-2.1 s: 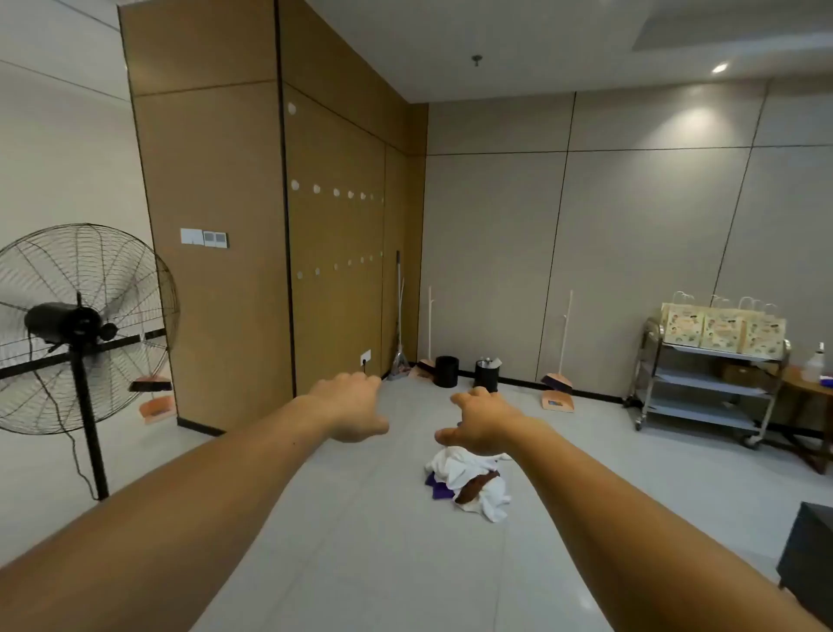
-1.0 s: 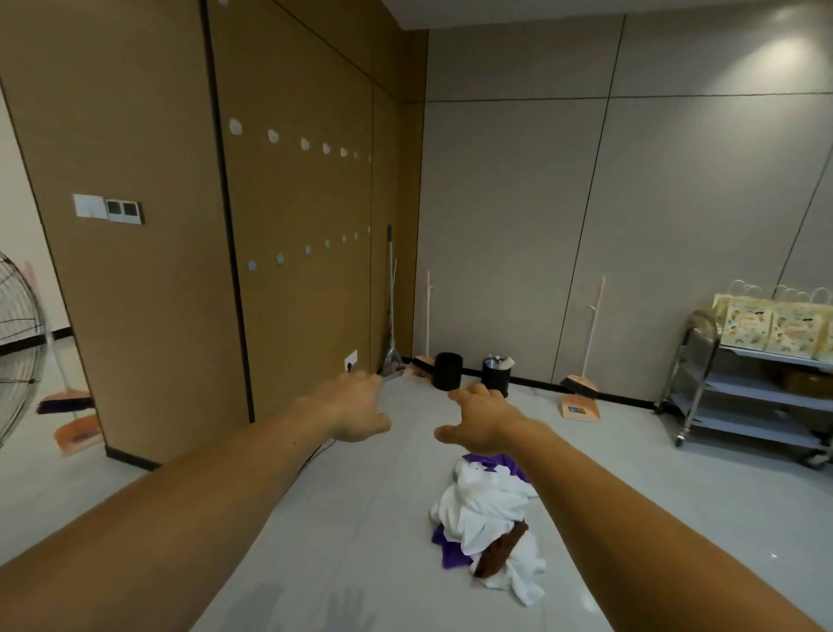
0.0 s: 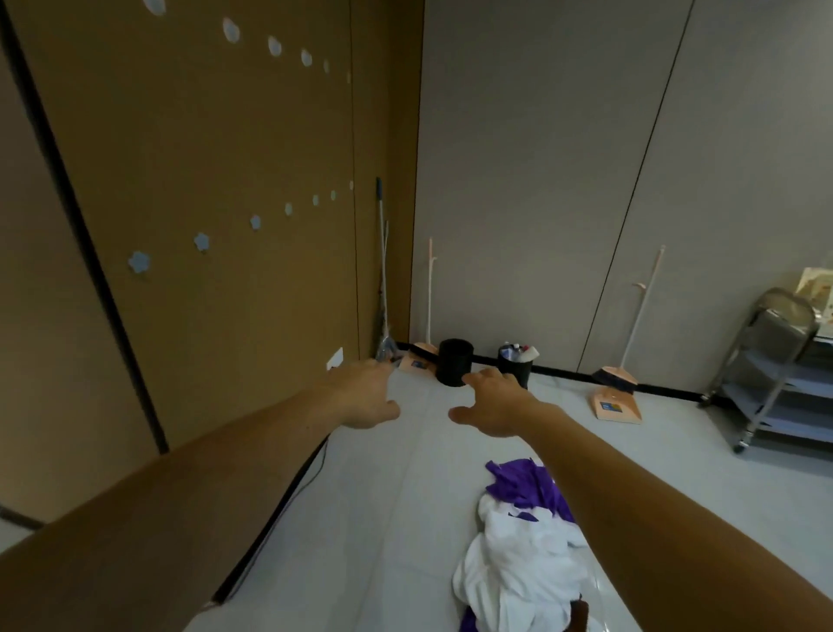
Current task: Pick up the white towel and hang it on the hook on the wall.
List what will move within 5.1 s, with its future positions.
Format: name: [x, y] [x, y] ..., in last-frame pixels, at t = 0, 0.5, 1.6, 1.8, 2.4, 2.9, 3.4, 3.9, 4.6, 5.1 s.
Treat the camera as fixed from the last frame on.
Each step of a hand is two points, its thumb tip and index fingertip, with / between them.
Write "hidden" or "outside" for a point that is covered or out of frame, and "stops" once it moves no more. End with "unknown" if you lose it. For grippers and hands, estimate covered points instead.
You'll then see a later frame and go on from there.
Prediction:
large white towel: [531, 547] [531, 547] [531, 547] [531, 547] [532, 556] [525, 466] [479, 386] [447, 309] [390, 311] [356, 307]
left hand: [398, 404]/[382, 388] [438, 353]/[433, 332] [485, 459]/[487, 458] [487, 496]/[489, 493] [495, 527]/[497, 524] [513, 450]/[536, 433] [489, 325]/[485, 323] [445, 249]/[447, 251] [362, 263]/[350, 287] [321, 256]/[325, 263]
right hand: [446, 413]/[464, 378] [464, 364]/[478, 347] [499, 477]/[508, 489] [501, 527]/[510, 541] [521, 566]/[528, 582] [531, 444]/[530, 439] [493, 357]/[499, 363] [447, 292]/[450, 294] [396, 215]/[382, 228] [366, 222]/[366, 231]

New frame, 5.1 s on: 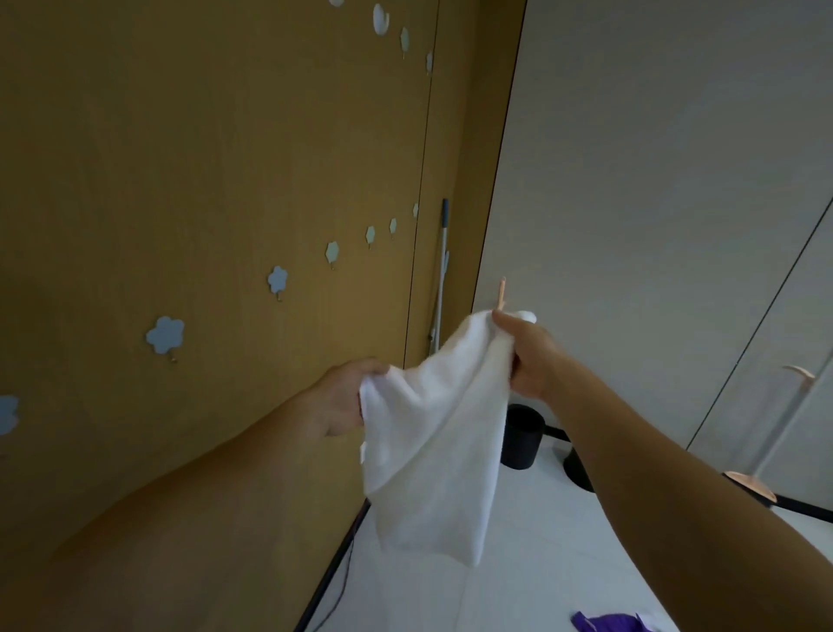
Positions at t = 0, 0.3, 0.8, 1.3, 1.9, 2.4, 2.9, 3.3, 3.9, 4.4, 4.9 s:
large white towel: [436, 443] [436, 478] [438, 439] [419, 417] [418, 427] [417, 423] [424, 449] [404, 393] [253, 458] outside outside
left hand: [390, 372]/[395, 383] [365, 387]/[358, 385] [339, 342]/[331, 347] [292, 316]/[287, 307] [270, 329]/[287, 313] [301, 383]/[303, 369] [305, 369]/[298, 380] [251, 277]/[276, 279] [158, 281]/[112, 302] outside unknown
right hand: [487, 315]/[482, 330] [525, 374]/[533, 387] [548, 356]/[554, 366] [529, 318]/[534, 314] [525, 315]/[524, 313] [504, 333]/[509, 314] [502, 318]/[509, 320] [454, 285]/[451, 278] [276, 254]/[273, 260] outside outside

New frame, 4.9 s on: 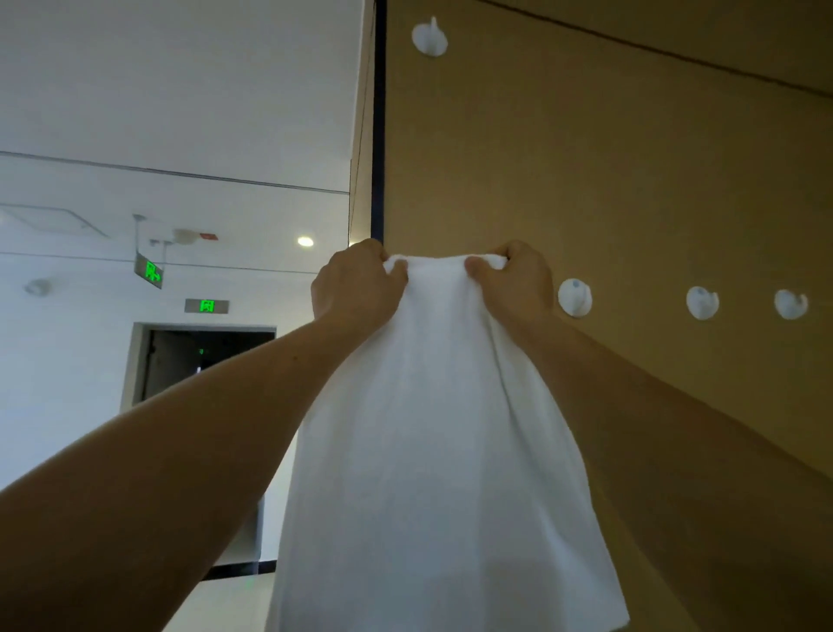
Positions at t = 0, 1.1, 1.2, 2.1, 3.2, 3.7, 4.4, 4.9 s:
large white towel: [442, 450] [478, 460] [483, 466] [534, 517] hidden hidden hidden hidden
left hand: [400, 254]/[385, 259] [428, 335]/[413, 312] [434, 339]/[424, 328] [447, 464]/[409, 430] unknown
right hand: [472, 256]/[484, 261] [439, 318]/[439, 299] [433, 326]/[443, 299] [460, 485]/[496, 427] unknown

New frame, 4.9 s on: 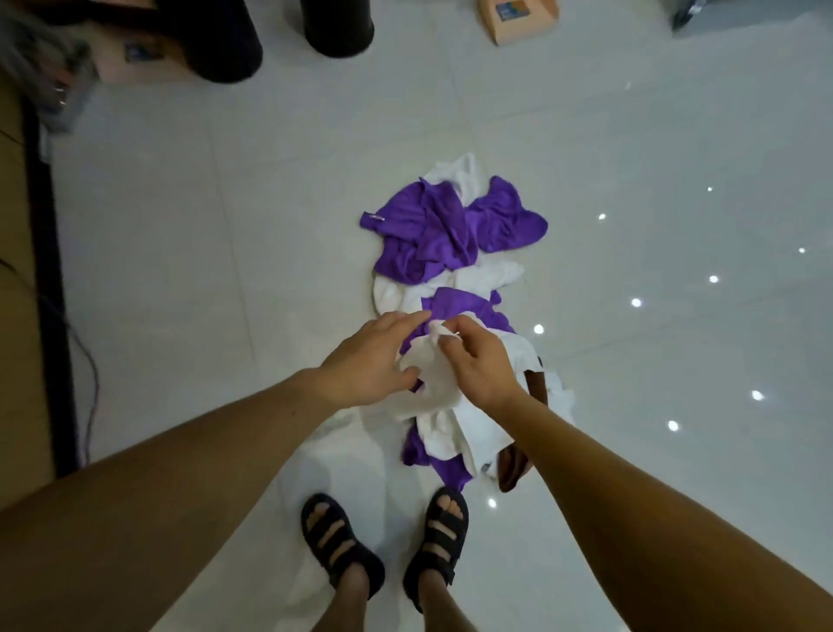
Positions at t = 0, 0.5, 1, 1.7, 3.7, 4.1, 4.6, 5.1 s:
small white towel: [436, 375] [198, 227] hidden hidden hidden hidden hidden hidden
right hand: [443, 334]/[436, 343] [218, 74]/[263, 62] unknown

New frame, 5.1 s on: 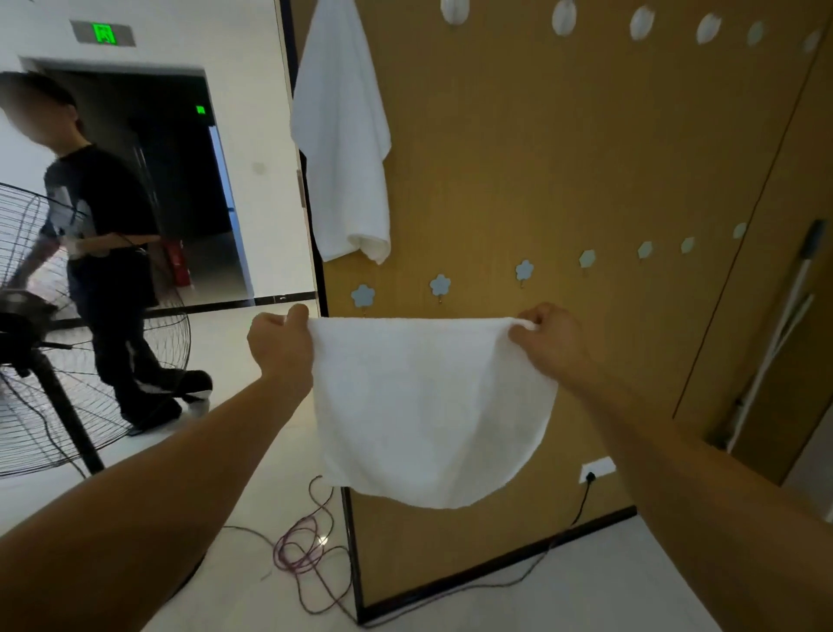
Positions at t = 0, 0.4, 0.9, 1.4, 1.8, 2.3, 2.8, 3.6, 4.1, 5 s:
small white towel: [429, 407] [403, 445] [362, 389] [373, 373] [378, 372] [371, 391] [371, 386] [371, 384] [376, 387] hidden
left hand: [297, 310]/[291, 324] [346, 339]/[330, 312] [331, 321]/[328, 331] [334, 303]/[329, 315] [341, 322]/[337, 333] [362, 325]/[358, 316] [371, 338]/[361, 326] [360, 367]/[351, 371] [365, 400]/[353, 362] outside
right hand: [513, 328]/[523, 326] [435, 345]/[439, 337] [394, 319]/[402, 328] [379, 302]/[387, 303] [373, 311]/[381, 317] [375, 326]/[370, 321] [361, 348]/[366, 333] [374, 389]/[384, 369] [401, 395]/[421, 368] outside

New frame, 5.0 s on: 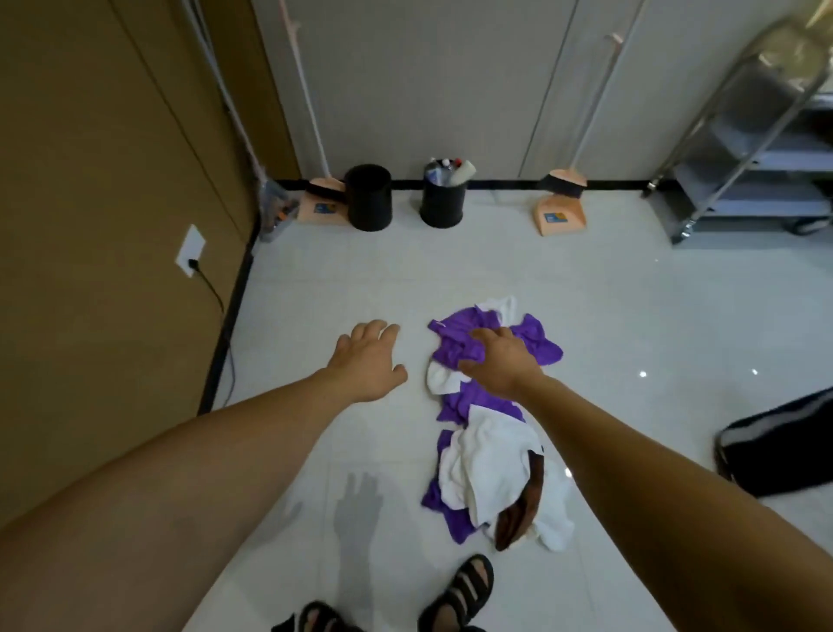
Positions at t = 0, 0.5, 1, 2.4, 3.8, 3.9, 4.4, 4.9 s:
white towel: [497, 459] [497, 459] [497, 459] [470, 341] [371, 201] [358, 215] [277, 172] [301, 183]
left hand: [404, 363]/[393, 320] [466, 412]/[458, 389] [455, 462]/[449, 452] [477, 262]/[477, 259] [241, 140]/[254, 151] [172, 98]/[196, 112] outside/[6, 50] outside
right hand: [461, 362]/[473, 332] [502, 421]/[513, 408] [479, 483]/[488, 479] [489, 334]/[494, 324] outside [392, 36]/[392, 51] [422, 9]/[424, 27] [389, 4]/[383, 46]

